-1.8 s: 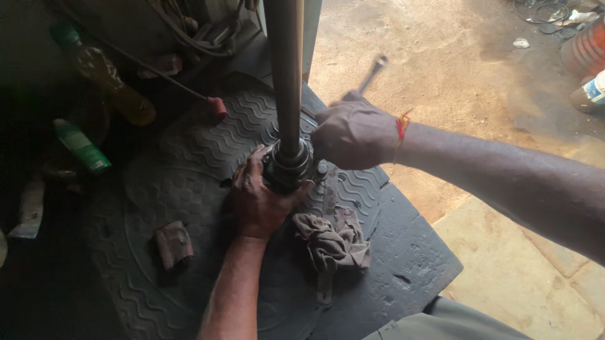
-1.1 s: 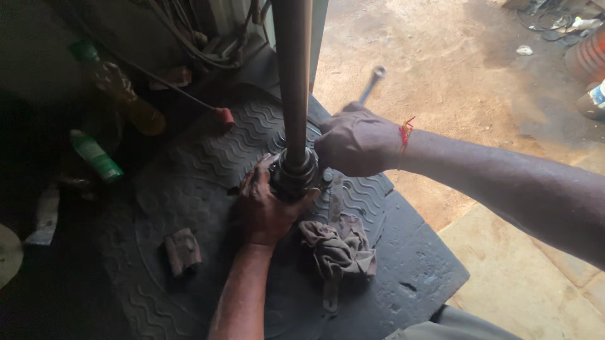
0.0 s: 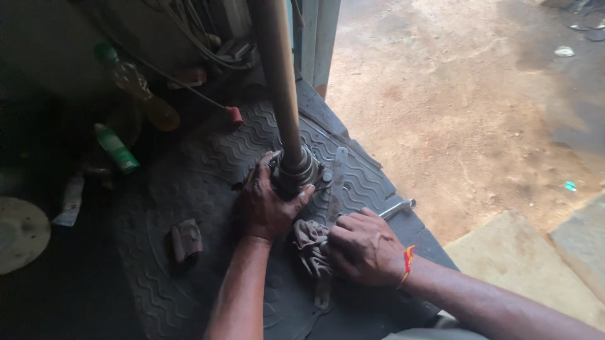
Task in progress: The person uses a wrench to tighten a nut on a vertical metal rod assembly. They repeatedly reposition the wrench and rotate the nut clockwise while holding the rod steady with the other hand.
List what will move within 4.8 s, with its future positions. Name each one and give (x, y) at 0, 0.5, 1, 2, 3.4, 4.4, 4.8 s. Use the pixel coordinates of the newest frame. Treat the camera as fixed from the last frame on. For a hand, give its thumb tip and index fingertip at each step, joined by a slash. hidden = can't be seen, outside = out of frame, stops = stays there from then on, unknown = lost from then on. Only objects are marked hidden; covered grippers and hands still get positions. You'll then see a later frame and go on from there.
silver ring wrench: (372, 219) (377, 212) (358, 112) (362, 141) (359, 124) (366, 193) (365, 133)
right hand: (329, 252)/(336, 244) (335, 244)/(343, 236) (326, 158)/(325, 161) (321, 162)/(333, 163) (319, 159)/(323, 158) (327, 159)/(334, 176) (317, 160)/(328, 158)

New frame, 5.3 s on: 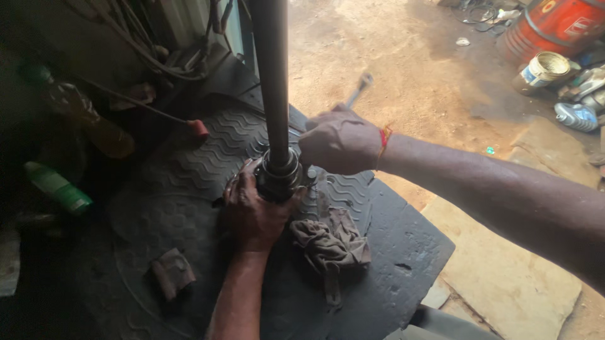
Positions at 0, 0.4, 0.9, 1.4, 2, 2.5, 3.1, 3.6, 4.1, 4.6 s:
silver ring wrench: (340, 118) (358, 200) (367, 213) stops
small metal hex nut: (312, 173) (311, 173) (315, 172) (306, 170) (301, 168) (304, 173) (304, 169) stops
left hand: (304, 189)/(261, 160) (304, 190)/(262, 159) (306, 190)/(265, 161) (300, 192)/(261, 159) (295, 189)/(252, 155) (293, 193)/(246, 159) (296, 190)/(254, 158) stops
right hand: (312, 155)/(316, 155) (313, 157)/(318, 179) (321, 177)/(320, 161) (298, 176)/(303, 155) (294, 174)/(298, 160) (311, 174)/(307, 162) (305, 175)/(298, 160) (292, 173)/(300, 161) (296, 174)/(295, 158) (297, 173)/(295, 158)

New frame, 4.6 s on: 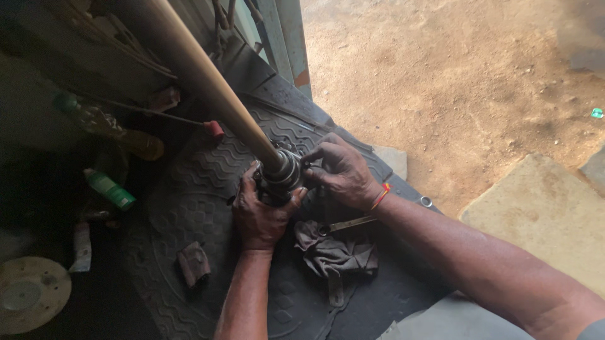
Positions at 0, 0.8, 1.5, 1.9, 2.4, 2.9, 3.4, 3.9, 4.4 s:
crumpled grey-brown rag: (336, 251) (336, 251) (344, 188) (333, 180) (351, 167) (334, 170) (350, 141) (337, 179) (320, 213)
right hand: (306, 175)/(304, 159) (326, 212)/(326, 194) (360, 150)/(341, 158) (324, 208)/(309, 178) (355, 167)/(337, 146) (316, 159)/(315, 152) (360, 109)/(349, 114) (343, 183)/(326, 178) (317, 260)/(294, 244)

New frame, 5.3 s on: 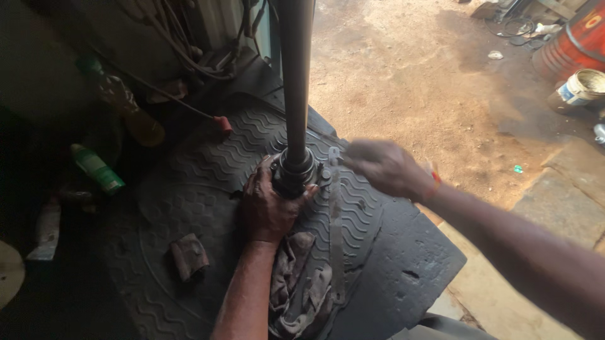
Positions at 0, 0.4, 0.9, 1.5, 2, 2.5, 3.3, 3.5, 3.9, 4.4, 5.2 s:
silver ring wrench: (383, 165) (347, 124) (375, 183) (375, 163) (349, 213) (361, 123) (355, 165) (355, 165) (354, 165) (356, 169) (358, 169)
right hand: (344, 161)/(344, 164) (331, 152)/(327, 153) (336, 164)/(334, 175) (339, 157)/(339, 168) (329, 166)/(324, 179) (335, 159)/(341, 151) (323, 174)/(324, 161) (324, 169)/(330, 161) (321, 171)/(324, 162) (323, 176)/(319, 158) (324, 171)/(327, 160)

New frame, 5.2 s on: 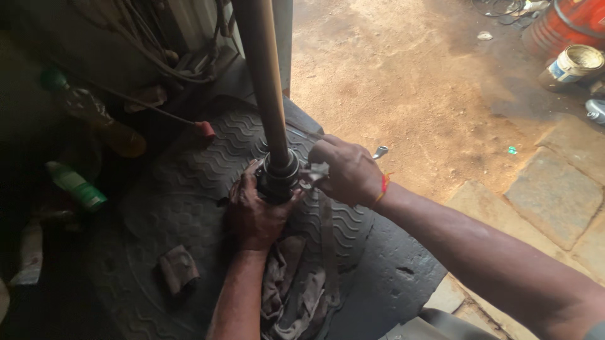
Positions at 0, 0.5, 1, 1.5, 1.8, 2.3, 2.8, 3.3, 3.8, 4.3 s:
silver ring wrench: (344, 169) (339, 167) (340, 167) (343, 162) (342, 161) (347, 158) (340, 160) (342, 164) (343, 158) (349, 154)

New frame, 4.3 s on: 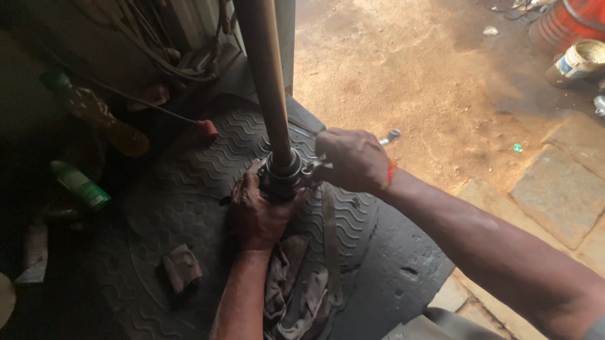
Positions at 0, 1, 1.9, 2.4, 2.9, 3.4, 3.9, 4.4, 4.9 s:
silver ring wrench: (350, 155) (343, 161) (400, 195) (392, 192) (341, 116) (360, 178) (349, 140) (335, 117) (358, 152)
left hand: (309, 190)/(271, 159) (307, 189)/(263, 160) (317, 216)/(271, 174) (309, 189)/(259, 163) (306, 187)/(261, 159) (306, 187)/(264, 164) (310, 184)/(260, 162) stops
right hand: (313, 169)/(319, 157) (311, 171)/(312, 161) (365, 192)/(369, 185) (358, 206)/(357, 184) (311, 160)/(328, 157) (318, 154)/(327, 167) (309, 157)/(318, 157) (311, 158)/(313, 158) (312, 150)/(316, 156)

